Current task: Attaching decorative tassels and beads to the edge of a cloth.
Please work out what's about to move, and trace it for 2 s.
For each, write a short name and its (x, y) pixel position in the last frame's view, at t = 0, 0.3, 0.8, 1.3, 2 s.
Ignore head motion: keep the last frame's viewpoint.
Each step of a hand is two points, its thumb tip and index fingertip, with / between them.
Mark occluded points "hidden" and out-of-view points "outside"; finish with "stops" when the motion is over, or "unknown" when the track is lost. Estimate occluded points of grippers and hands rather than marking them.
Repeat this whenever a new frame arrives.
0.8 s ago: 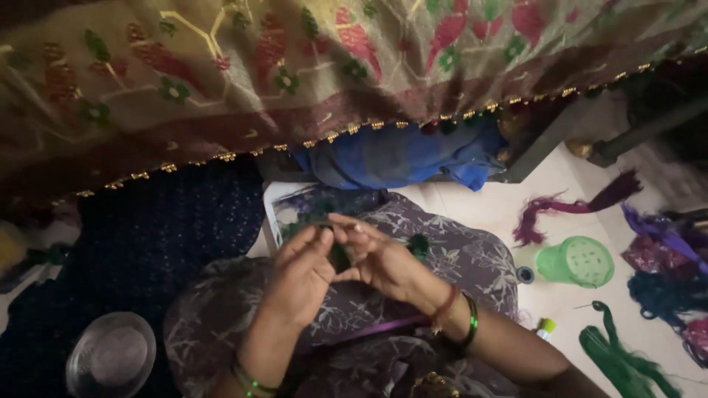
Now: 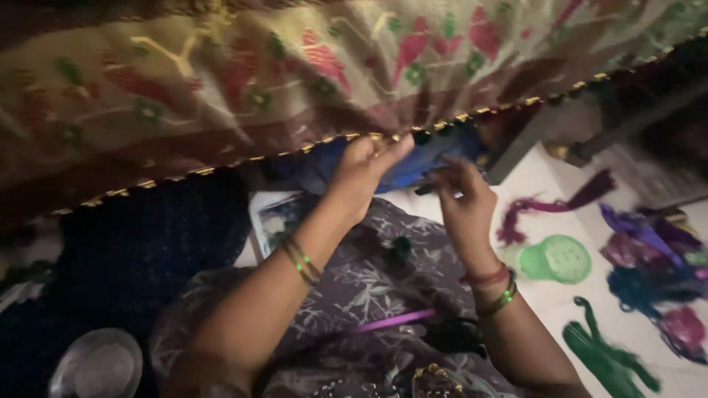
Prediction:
embroidered cloth with gold beaded edge: (330, 88) (313, 92) (322, 92) (333, 86) (354, 92)
small green tassel: (420, 137) (415, 152) hidden hidden hidden
needle with dark thread: (427, 186) (472, 187) (412, 209) (429, 209) (387, 228)
left hand: (401, 149)/(396, 144) (399, 149)/(414, 155) (410, 232)/(413, 218) (385, 158)/(378, 137) (343, 148)/(350, 145)
right hand: (435, 179)/(450, 158) (506, 179)/(509, 178) (427, 199)/(430, 195) (444, 196)/(444, 178) (398, 218)/(394, 212)

